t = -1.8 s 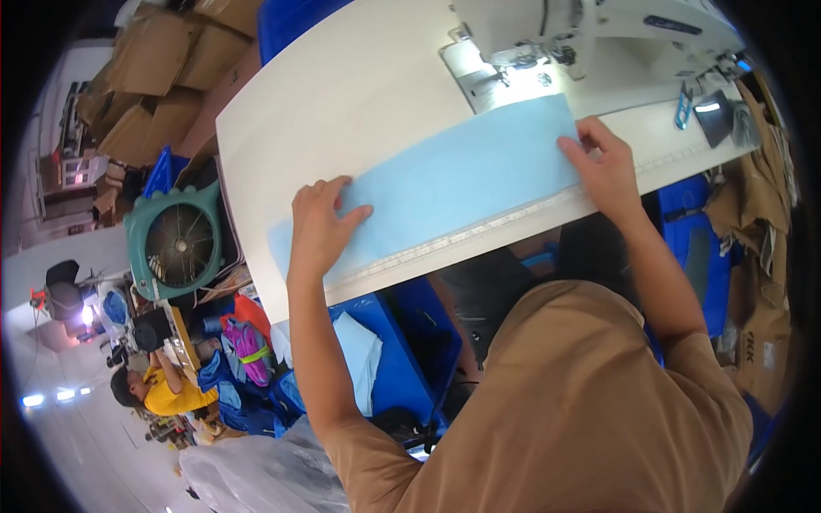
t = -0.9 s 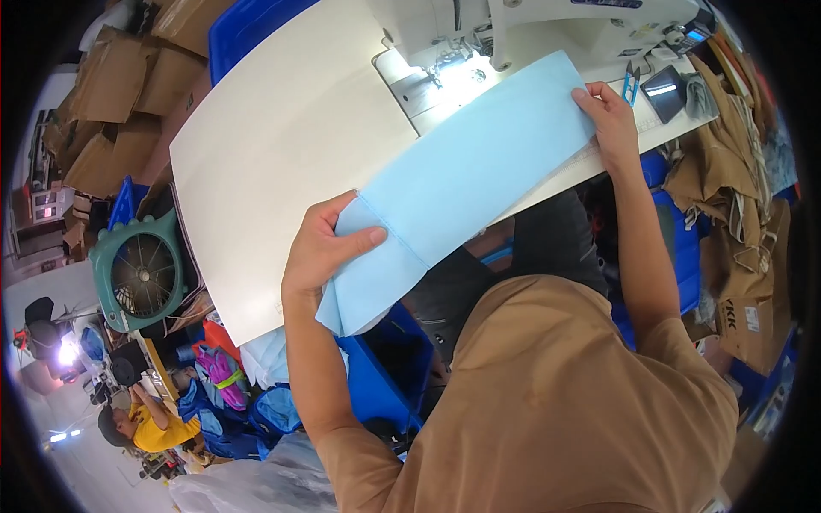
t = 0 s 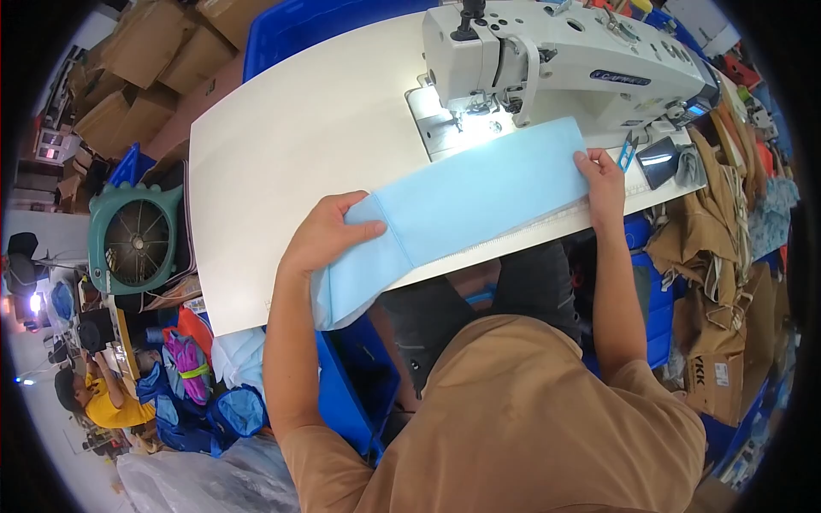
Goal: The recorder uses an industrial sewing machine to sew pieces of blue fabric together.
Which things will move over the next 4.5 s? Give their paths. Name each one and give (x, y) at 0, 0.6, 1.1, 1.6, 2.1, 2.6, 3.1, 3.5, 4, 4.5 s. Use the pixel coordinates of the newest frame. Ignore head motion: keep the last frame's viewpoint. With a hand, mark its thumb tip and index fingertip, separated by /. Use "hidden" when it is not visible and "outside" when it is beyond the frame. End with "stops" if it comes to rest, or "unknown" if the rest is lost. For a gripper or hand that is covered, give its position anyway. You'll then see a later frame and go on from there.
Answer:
long light blue fabric panel: (457, 205) (375, 212) (345, 208) (350, 222) (339, 219) stops
white padding sheet: hidden hidden hidden hidden (233, 356) (233, 356) (233, 356) (229, 357) (205, 362) (192, 378)
left hand: (385, 230)/(381, 215) (301, 239)/(291, 211) (299, 251)/(284, 228) (330, 252)/(318, 230) (229, 407)/(230, 408) (312, 350)/(291, 349) (261, 337)/(236, 330) (224, 343)/(226, 346) (175, 385)/(181, 381) (155, 406)/(163, 403)
right hand: (575, 153)/(575, 158) (502, 186)/(510, 185) (477, 186)/(483, 180) (472, 196)/(478, 191) (508, 169)/(502, 165) (524, 152)/(516, 150) (528, 150)/(523, 152) (521, 152)/(516, 152) (522, 151)/(518, 154) (524, 156)/(518, 159)

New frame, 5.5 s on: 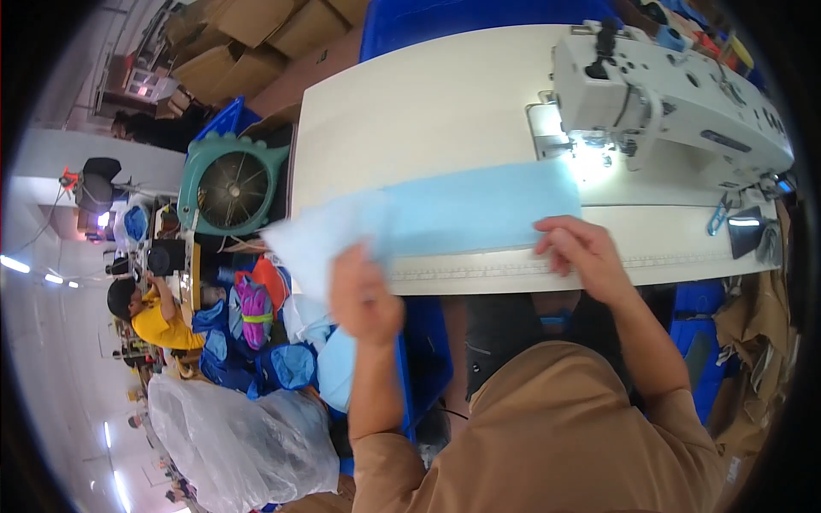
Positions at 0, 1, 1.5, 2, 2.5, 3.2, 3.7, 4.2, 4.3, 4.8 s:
white padding sheet: (327, 241) (498, 286) (494, 294) (504, 292) (519, 286) (505, 284) (509, 285) stops
loose white thread: hidden hidden (422, 309) (434, 270) (490, 256) (408, 263) (259, 339) hidden hidden hidden
left hand: (369, 263)/(358, 241) (488, 286)/(469, 249) (389, 320)/(388, 308) (374, 245)/(380, 226) (495, 268)/(490, 261) (355, 243)/(355, 227) (211, 333)/(205, 325) (254, 403)/(251, 400) (262, 396)/(259, 392) (320, 307)/(318, 318)
right hand: (555, 233)/(537, 233) (525, 261)/(513, 245) (524, 263)/(512, 248) (526, 263)/(513, 250) (528, 254)/(519, 238) (531, 283)/(526, 261) (539, 280)/(535, 259) (542, 278)/(539, 257) stops

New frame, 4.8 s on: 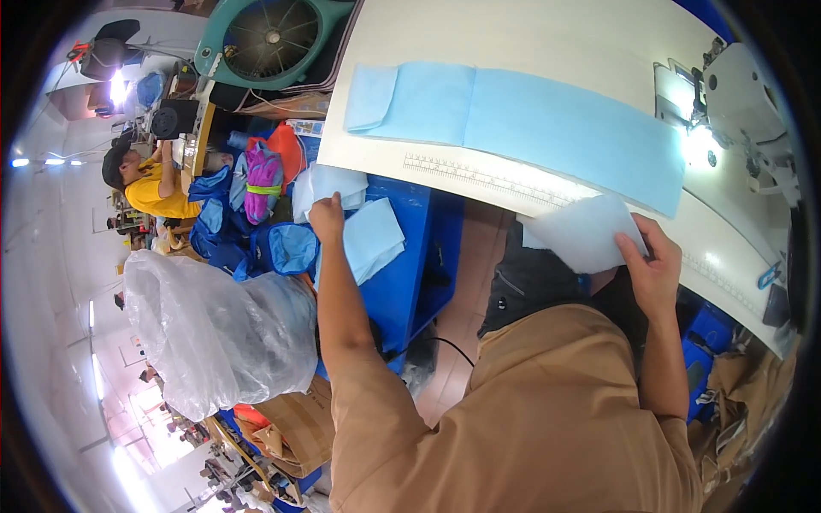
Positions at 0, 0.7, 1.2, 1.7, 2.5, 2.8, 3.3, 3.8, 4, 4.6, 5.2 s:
white padding sheet: (584, 233) (587, 236) (587, 235) (587, 233) (584, 235) (588, 232) (600, 243) (624, 264) stops
loose white thread: hidden (266, 173) (212, 165) (79, 284) hidden hidden hidden hidden hidden hidden hidden
left hand: (337, 193)/(332, 204) (248, 169)/(256, 172) (175, 167)/(182, 162) (58, 280)/(64, 276) (244, 181)/(249, 179) (295, 122)/(297, 127) (432, 32)/(435, 41) (537, 31)/(540, 39) (575, 50)/(573, 56) (603, 67)/(596, 69) (341, 181)/(346, 184)
right hand: (620, 239)/(623, 220) (622, 241)/(626, 224) (622, 241)/(625, 225) (622, 240)/(625, 222) (619, 237)/(622, 223) (623, 234)/(626, 220) (634, 240)/(627, 228) (645, 238)/(620, 194) (648, 244)/(631, 213) (642, 245)/(627, 223) (650, 253)/(633, 230)

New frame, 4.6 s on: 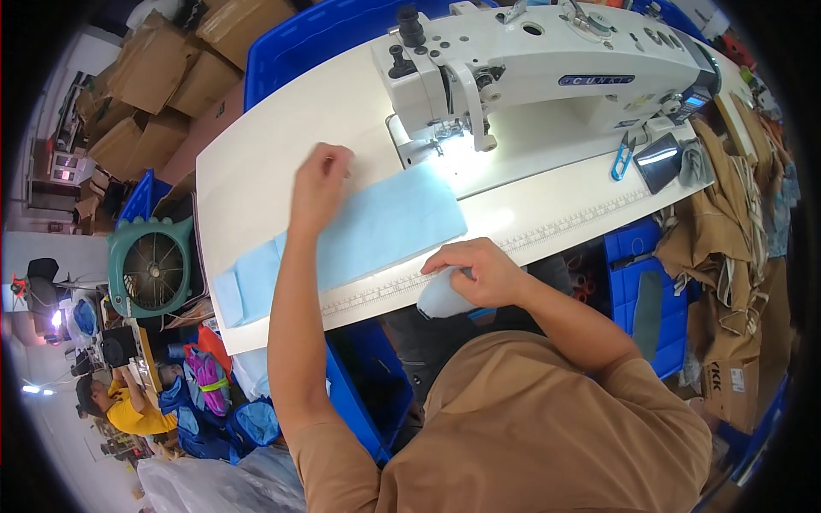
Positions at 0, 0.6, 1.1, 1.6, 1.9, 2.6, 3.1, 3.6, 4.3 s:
white padding sheet: (443, 295) (452, 294) (479, 282) (477, 287) (482, 302) (456, 300) (447, 298) (428, 275) (385, 264)
left hand: (349, 165)/(347, 171) (241, 368)/(246, 368) (399, 377)/(398, 378) (357, 284)/(351, 283) (358, 259)/(356, 260) (346, 295)/(352, 293) (370, 335)/(378, 327) (411, 283)/(408, 266) (298, 290)/(284, 269)
right hand: (455, 274)/(429, 271) (468, 272)/(440, 270) (482, 249)/(455, 243) (485, 264)/(477, 248) (482, 283)/(484, 268) (469, 285)/(453, 274) (455, 283)/(441, 271) (493, 268)/(472, 237) (464, 245)/(457, 238)

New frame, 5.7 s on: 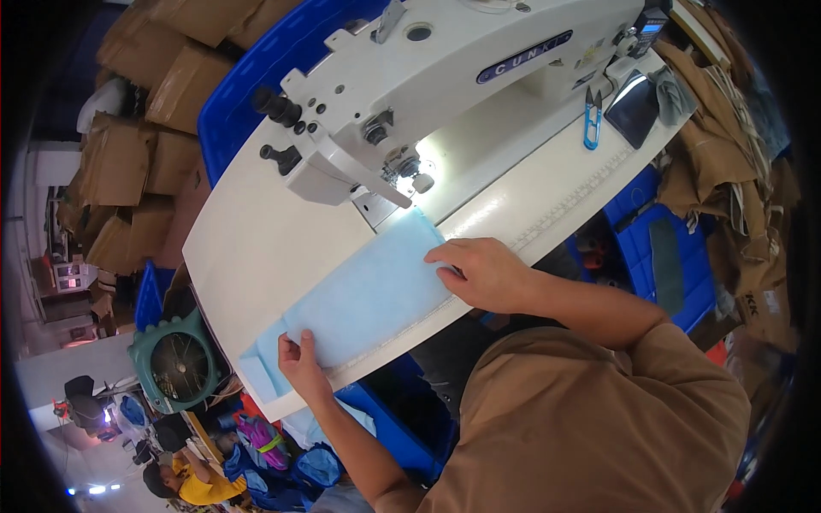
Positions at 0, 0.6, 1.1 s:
white padding sheet: (366, 292) (365, 298) (395, 283)
left hand: (302, 329)/(301, 331) (285, 316)/(292, 319) (391, 242)/(382, 214)

